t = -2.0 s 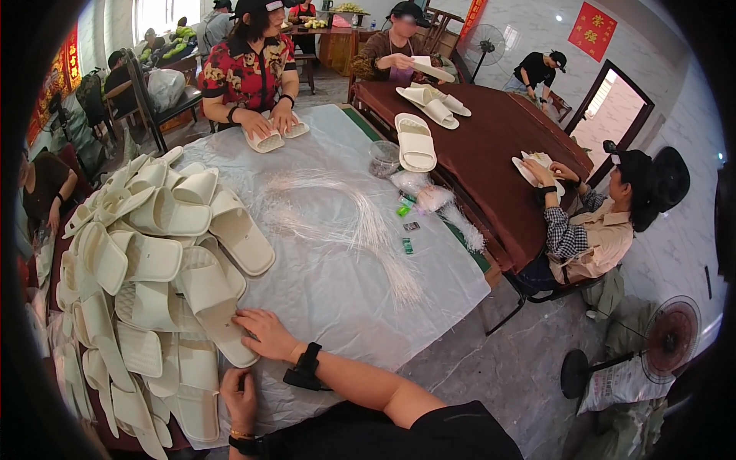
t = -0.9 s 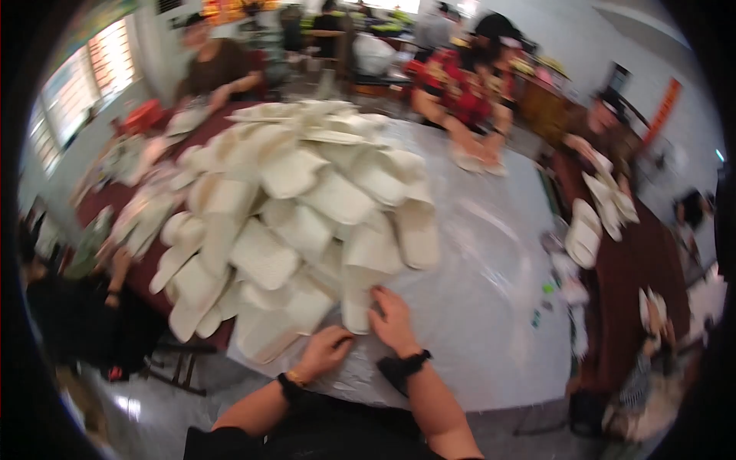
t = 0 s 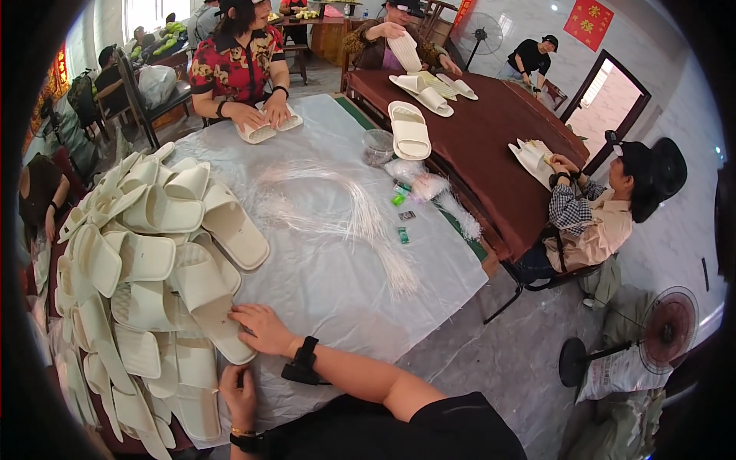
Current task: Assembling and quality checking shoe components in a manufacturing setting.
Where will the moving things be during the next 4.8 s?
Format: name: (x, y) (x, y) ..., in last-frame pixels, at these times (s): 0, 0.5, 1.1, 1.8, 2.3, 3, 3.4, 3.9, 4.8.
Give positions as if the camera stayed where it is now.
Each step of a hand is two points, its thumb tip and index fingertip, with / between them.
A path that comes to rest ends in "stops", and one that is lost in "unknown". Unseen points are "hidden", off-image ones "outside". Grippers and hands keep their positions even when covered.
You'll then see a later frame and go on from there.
pile of cream slippers: (147, 285) (147, 285) (135, 308) (130, 304) (131, 303) (126, 297) (122, 299) (126, 299) (115, 304)
cream slipper: (210, 304) (210, 304) (200, 311) (182, 302) (168, 292) (173, 297) (175, 306) (174, 301) (152, 303)
left hand: (247, 373)/(246, 370) (251, 373)/(249, 367) (197, 428)/(160, 421) (170, 404)/(133, 402) (159, 393)/(126, 390) (160, 397)/(137, 391) (194, 397)/(150, 384) (195, 393)/(159, 379) (176, 385)/(146, 369)
right hand: (244, 336)/(232, 313) (247, 333)/(236, 314) (241, 336)/(230, 303) (214, 349)/(205, 300) (201, 341)/(190, 295) (197, 342)/(194, 297) (211, 359)/(199, 308) (223, 368)/(193, 320) (209, 366)/(174, 313)

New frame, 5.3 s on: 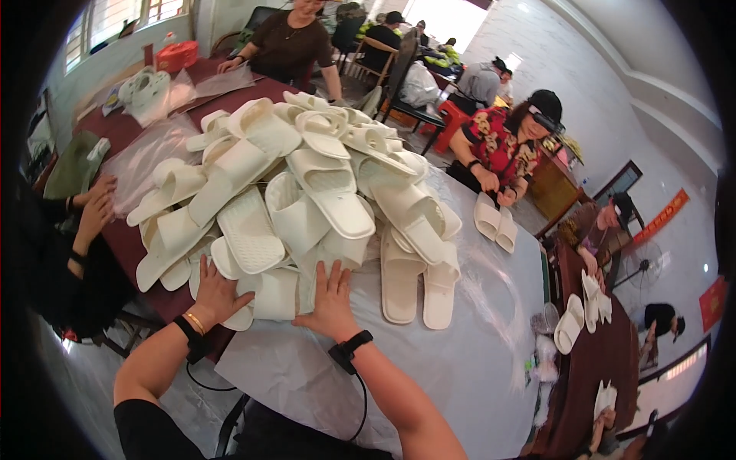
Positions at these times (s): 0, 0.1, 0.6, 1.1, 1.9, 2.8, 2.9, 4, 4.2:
cream slipper: (339, 253) (338, 257) (360, 278) stops
left hand: (250, 299)/(241, 262) (246, 297)/(237, 261) (227, 296)/(223, 268) (274, 318)/(267, 315) (368, 283)/(377, 289) (362, 300)/(365, 305) (360, 298)/(365, 303) (350, 286)/(357, 288) (347, 284)/(354, 286)
right hand: (298, 319)/(325, 263) (295, 318)/(324, 261) (341, 329)/(356, 301) (368, 347)/(375, 327) (367, 340)/(359, 325) (303, 378)/(288, 371) (304, 377)/(290, 370) (304, 414)/(303, 397) (303, 411)/(308, 392)

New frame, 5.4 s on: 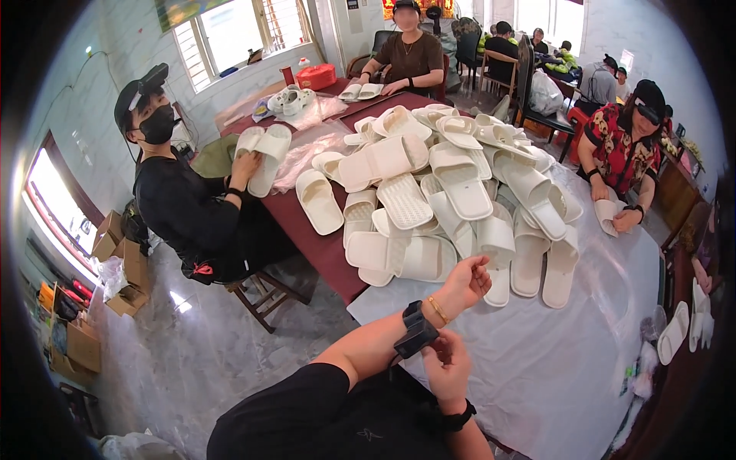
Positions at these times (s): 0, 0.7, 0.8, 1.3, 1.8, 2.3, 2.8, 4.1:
left hand: (481, 257)/(485, 259) (477, 257)/(481, 259) (478, 260)/(482, 260) (478, 254)/(483, 254) (487, 271)/(493, 273) (497, 274)/(502, 275) (481, 258)/(486, 259) (519, 292)/(521, 296)
right hand: (427, 347)/(436, 334) (424, 346)/(430, 337) (427, 347)/(432, 336) (435, 344)/(438, 339) (431, 343)/(431, 333) (430, 345)/(421, 325) (430, 349)/(440, 327) (442, 333)/(434, 325)

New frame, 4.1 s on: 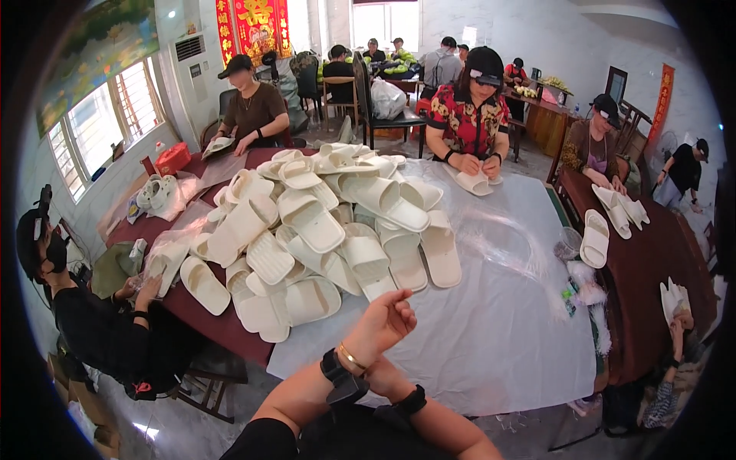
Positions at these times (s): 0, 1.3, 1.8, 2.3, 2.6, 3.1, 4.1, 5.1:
left hand: (400, 290)/(404, 292) (416, 311)/(421, 316) (401, 318)/(408, 321) (403, 321)/(409, 325) (381, 315)/(386, 322) (433, 359)/(443, 341) (446, 366)/(456, 362) (450, 390)/(451, 383)
right hand: (355, 354)/(345, 350) (358, 374)/(340, 364) (333, 379)/(322, 370) (338, 357)/(332, 360) (375, 337)/(367, 331) (447, 274)/(443, 268) (445, 294)/(441, 288) (492, 298)/(493, 292)

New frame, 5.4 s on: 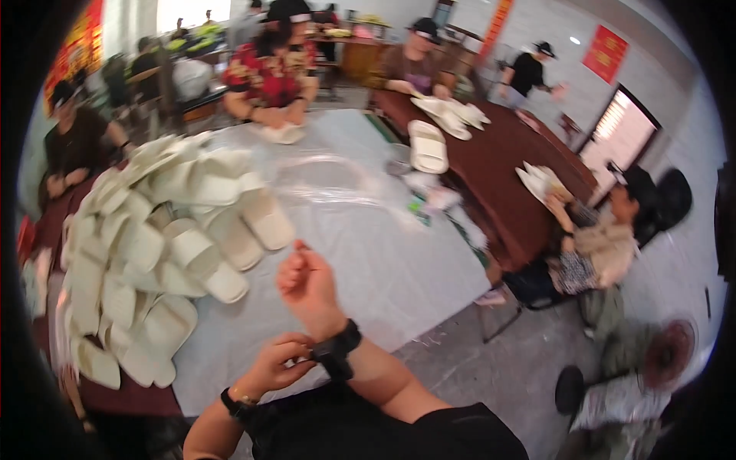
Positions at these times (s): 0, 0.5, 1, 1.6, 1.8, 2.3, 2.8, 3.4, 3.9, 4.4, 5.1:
left hand: (316, 363)/(310, 358) (325, 372)/(325, 361) (297, 335)/(297, 319) (326, 339)/(328, 328) (325, 338)/(326, 329) (261, 305)/(264, 306) (233, 307)/(243, 310) (261, 310)/(266, 311) stops
right hand: (303, 248)/(299, 242) (299, 259)/(296, 254) (296, 263)/(291, 258) (267, 290)/(262, 288) (265, 290)/(260, 289) (279, 280)/(270, 279) (281, 285)/(272, 284) (299, 283)/(292, 283) (293, 282)/(286, 283) stops

